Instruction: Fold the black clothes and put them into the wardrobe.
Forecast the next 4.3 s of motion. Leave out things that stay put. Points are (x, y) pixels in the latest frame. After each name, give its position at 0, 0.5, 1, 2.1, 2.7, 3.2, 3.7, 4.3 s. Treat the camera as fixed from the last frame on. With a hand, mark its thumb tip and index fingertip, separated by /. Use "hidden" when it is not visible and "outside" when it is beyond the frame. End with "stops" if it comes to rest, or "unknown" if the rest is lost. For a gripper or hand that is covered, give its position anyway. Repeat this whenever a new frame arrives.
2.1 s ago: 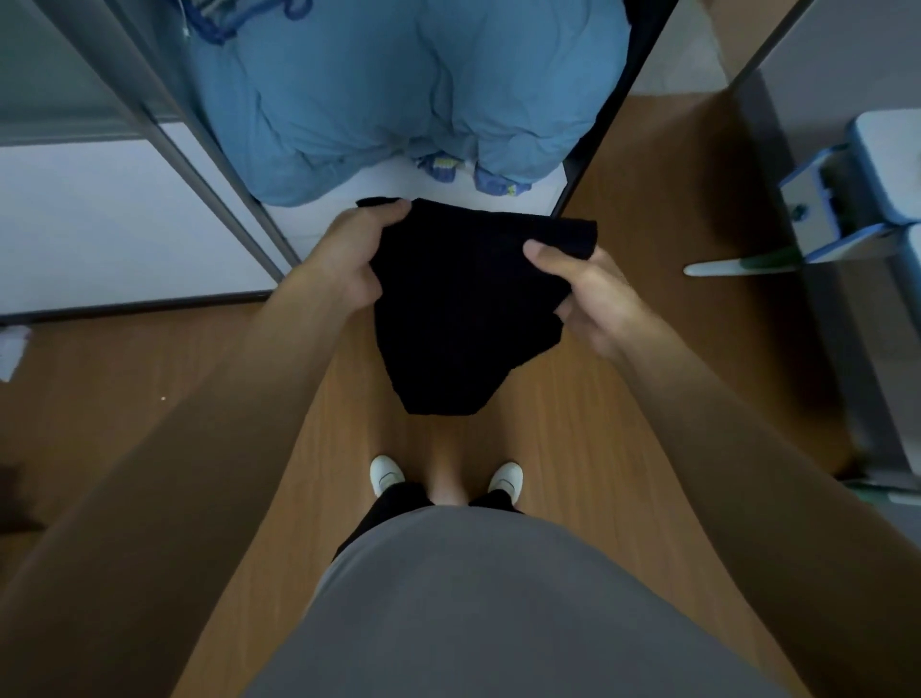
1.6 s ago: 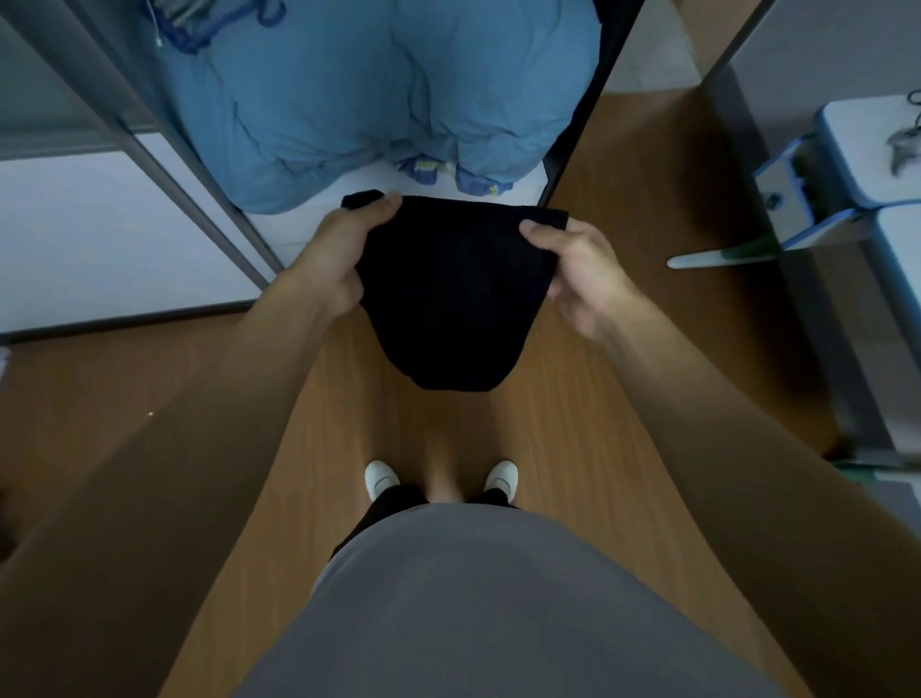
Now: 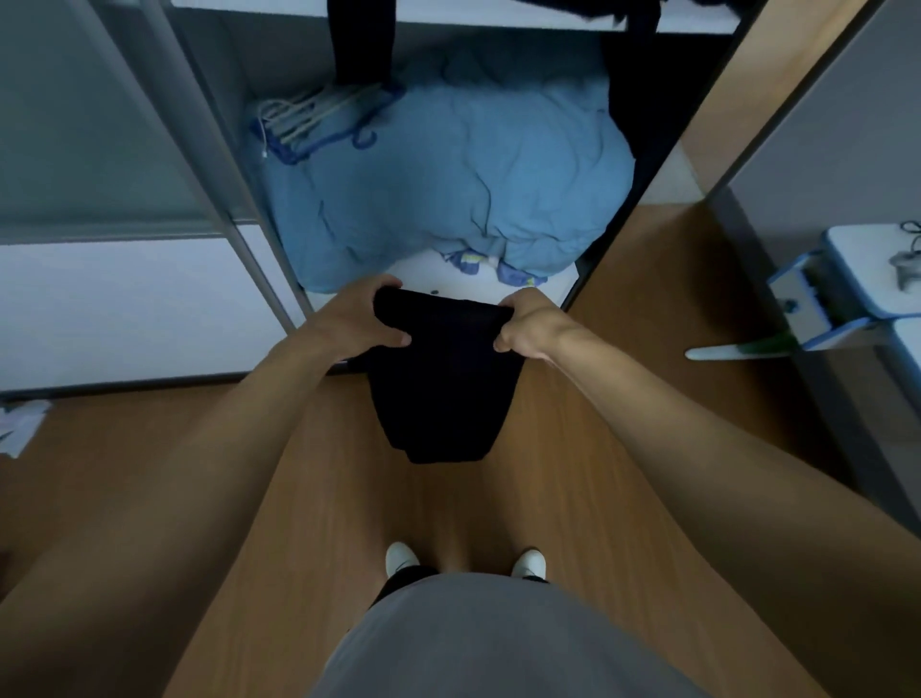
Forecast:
plain black trousers: (446, 371) (416, 331) (484, 250) (495, 247) (435, 289) (431, 287) (423, 231) (350, 86)
left hand: (410, 344)/(401, 287) (357, 289)/(366, 266) (445, 161)/(449, 171) (467, 252)/(450, 252) (396, 247)/(395, 258) (396, 299)/(362, 220) (378, 235)/(358, 217) (218, 124)/(233, 100)
right hand: (494, 345)/(502, 302) (467, 275)/(482, 283) (544, 200)/(535, 190) (530, 175)/(502, 191) (473, 223)/(465, 229) (464, 241)/(460, 249) (493, 223)/(475, 278) (398, 83)/(391, 98)

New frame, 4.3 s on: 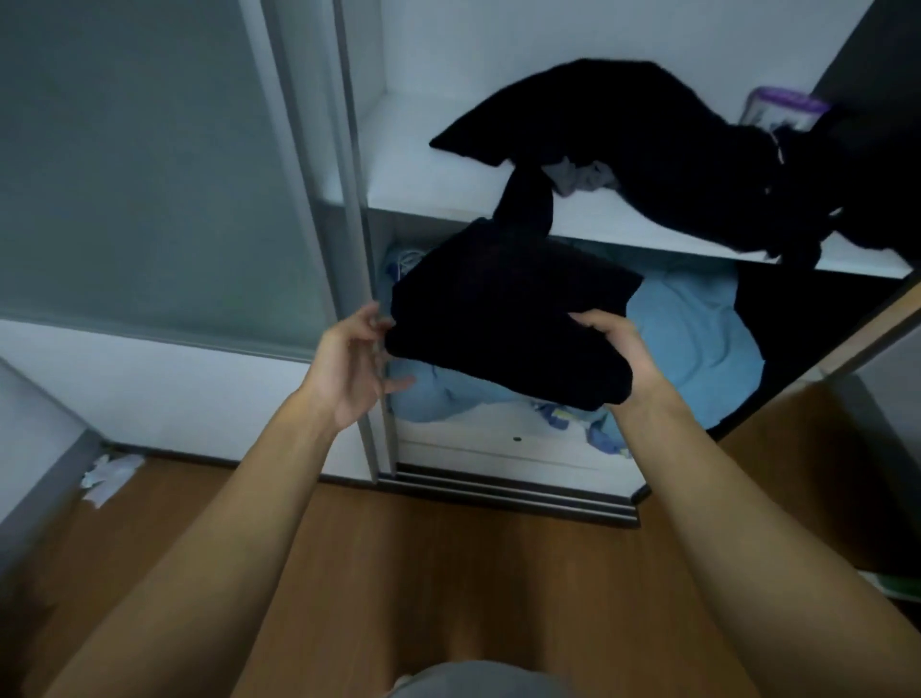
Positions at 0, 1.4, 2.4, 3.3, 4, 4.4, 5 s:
plain black trousers: (511, 314) (432, 172) (415, 163) (407, 169) (384, 152) stops
black trousers with white waistband lining: (633, 130) (633, 130) (633, 130) (633, 130) (633, 130) (605, 121) (621, 118)
left hand: (388, 340)/(402, 306) (412, 126)/(375, 138) (378, 132)/(364, 135) (399, 112)/(390, 83) (554, 118)/(556, 125) (599, 93)/(605, 102) (621, 57)/(613, 115)
right hand: (559, 322)/(546, 326) (474, 129)/(477, 140) (469, 115)/(483, 109) (516, 95)/(511, 100) (649, 100)/(662, 97) (623, 133)/(625, 126) (664, 104)/(669, 102)

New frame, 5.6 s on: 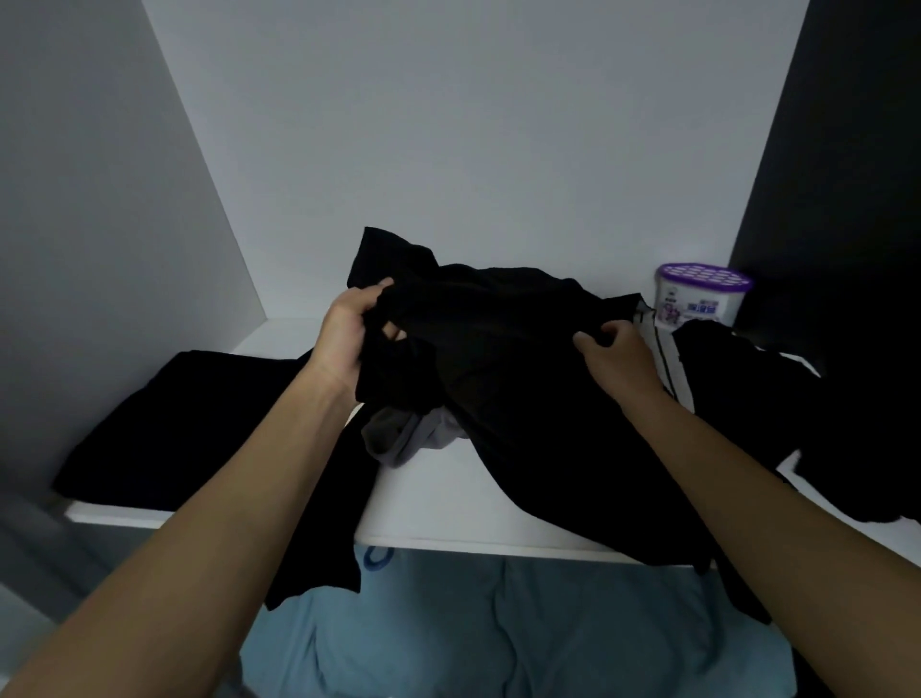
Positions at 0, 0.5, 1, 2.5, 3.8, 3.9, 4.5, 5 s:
black trousers with white waistband lining: (497, 360) (493, 395) (481, 447) outside outside outside outside outside
left hand: (400, 297)/(372, 310) (384, 411)/(389, 435) (491, 394)/(506, 400) outside outside outside unknown
right hand: (575, 331)/(596, 327) (593, 331)/(611, 328) (499, 484)/(478, 434) unknown

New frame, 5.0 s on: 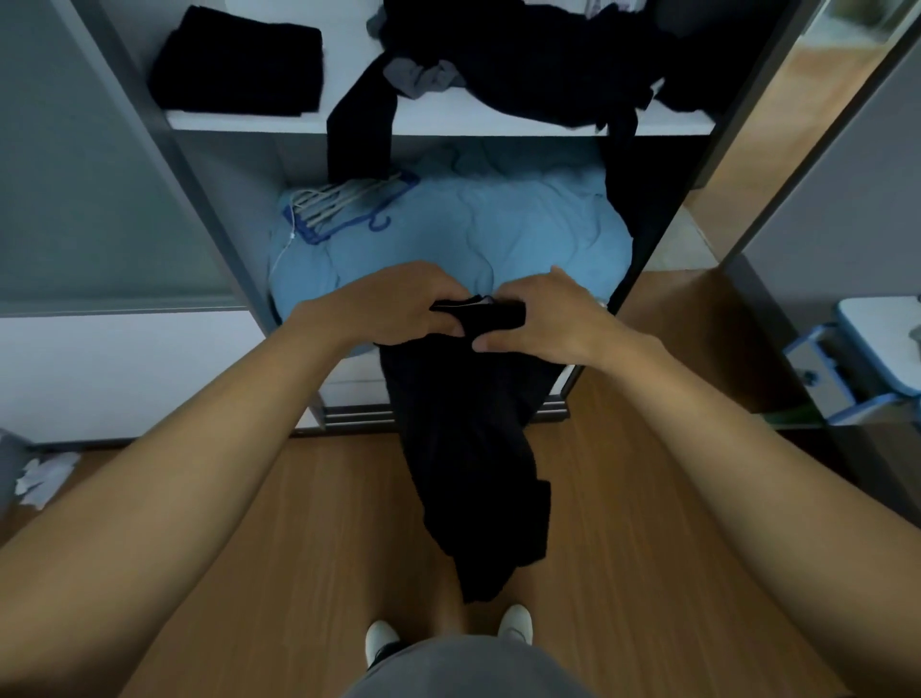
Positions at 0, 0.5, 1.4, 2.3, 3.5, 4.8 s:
black trousers with white waistband lining: (468, 410) (430, 409) (451, 421) (402, 394) (438, 362) (434, 415)
left hand: (461, 326)/(450, 333) (416, 329)/(425, 314) (421, 330)/(416, 335) (384, 302)/(395, 311) (428, 263)/(414, 243) (356, 292)/(399, 317)
right hand: (472, 342)/(494, 322) (433, 348)/(448, 346) (439, 400)/(444, 376) (450, 384)/(463, 378) (500, 296)/(497, 306) (510, 346)/(488, 338)

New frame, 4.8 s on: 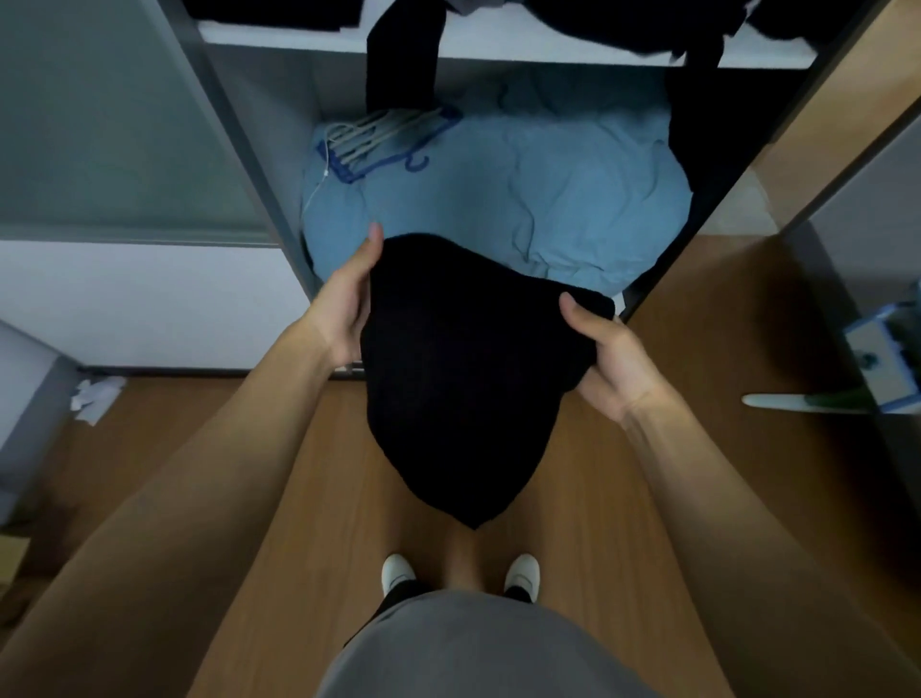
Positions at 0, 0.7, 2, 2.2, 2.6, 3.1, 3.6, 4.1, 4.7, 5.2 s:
black trousers with white waistband lining: (468, 367) (482, 386) (506, 375) (505, 378) (520, 396) (499, 377) (498, 398) (499, 401) (483, 386) (477, 395)
left hand: (394, 228)/(437, 260) (406, 298)/(440, 313) (464, 271)/(484, 288) (472, 322)/(475, 317) (454, 292)/(468, 299) (440, 291)/(446, 299) (446, 302)/(456, 298) (447, 363)/(455, 322) (433, 303)/(431, 294) (353, 255)/(419, 270)
right hand: (556, 299)/(531, 290) (555, 322)/(531, 320) (590, 334)/(569, 321) (584, 328)/(556, 329) (606, 309)/(570, 319) (578, 325)/(561, 323) (569, 334)/(574, 306) (558, 372)/(550, 335) (537, 349)/(570, 354) (514, 335)/(527, 349)

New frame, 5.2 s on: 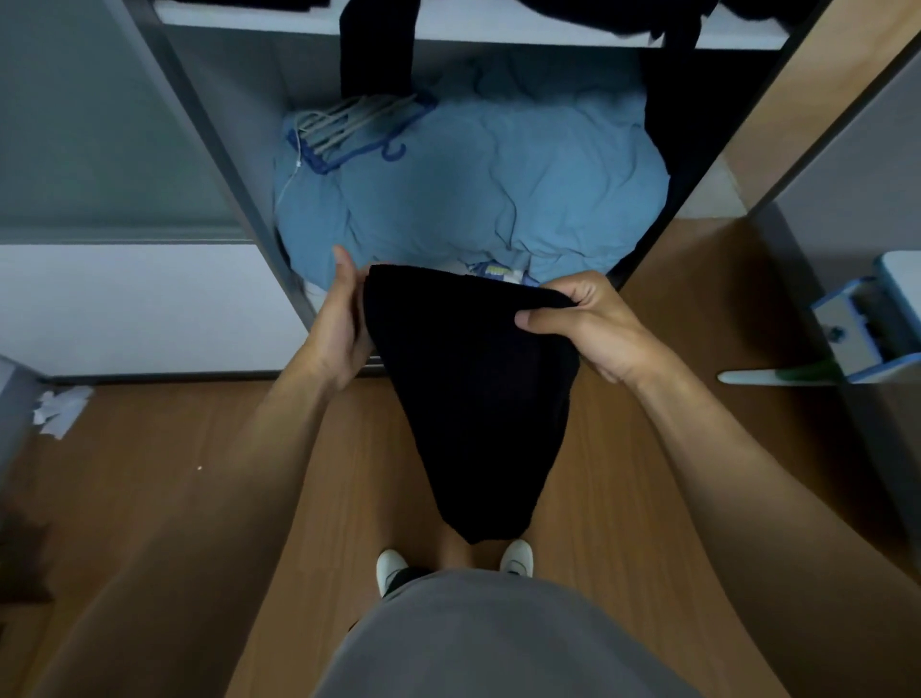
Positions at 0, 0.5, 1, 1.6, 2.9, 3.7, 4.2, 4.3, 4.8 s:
black trousers with white waistband lining: (478, 386) (510, 359) (495, 359) (511, 369) (425, 393) (366, 333) (317, 222) (314, 176) outside
left hand: (342, 246)/(412, 259) (472, 302)/(475, 301) (462, 251)/(460, 256) (377, 288)/(418, 300) (395, 342)/(397, 324) (313, 342)/(322, 311) (222, 219)/(234, 187) (189, 138)/(218, 117) outside
right hand: (513, 323)/(527, 336) (571, 288)/(578, 287) (527, 371)/(534, 335) (538, 320)/(539, 302) (484, 409)/(481, 392) (474, 310)/(442, 321) (389, 216)/(382, 226) (391, 167)/(385, 179) outside

